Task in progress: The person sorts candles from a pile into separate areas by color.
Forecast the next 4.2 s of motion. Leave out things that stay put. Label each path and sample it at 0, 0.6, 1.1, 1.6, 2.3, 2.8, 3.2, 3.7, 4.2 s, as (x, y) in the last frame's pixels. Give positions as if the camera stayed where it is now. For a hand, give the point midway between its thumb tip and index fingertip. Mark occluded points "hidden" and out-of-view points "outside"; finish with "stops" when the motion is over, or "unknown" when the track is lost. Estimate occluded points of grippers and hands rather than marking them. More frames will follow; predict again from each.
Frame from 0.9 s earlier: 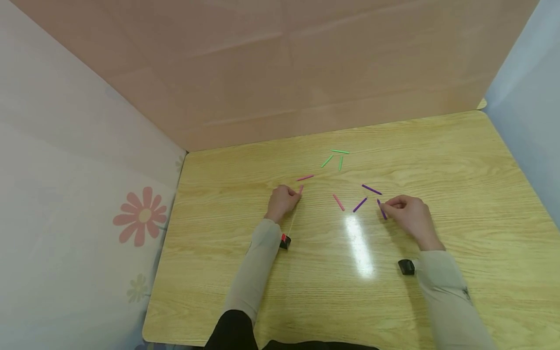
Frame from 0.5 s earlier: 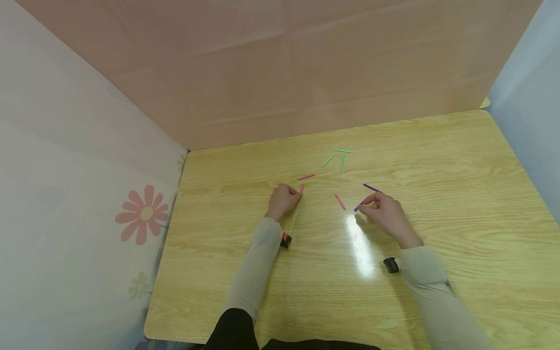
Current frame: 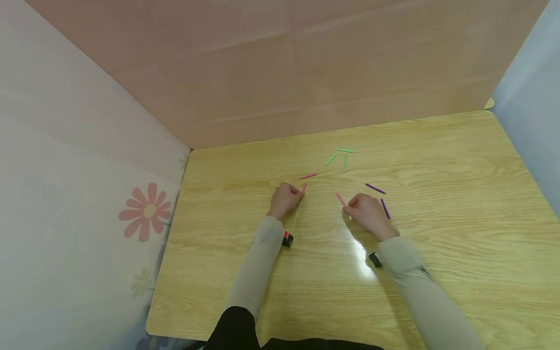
pink candle: (341, 200) (340, 200) (339, 200) (333, 193) (320, 186) stops
right hand: (353, 209) (351, 210) (350, 213) (343, 204) (331, 196) stops

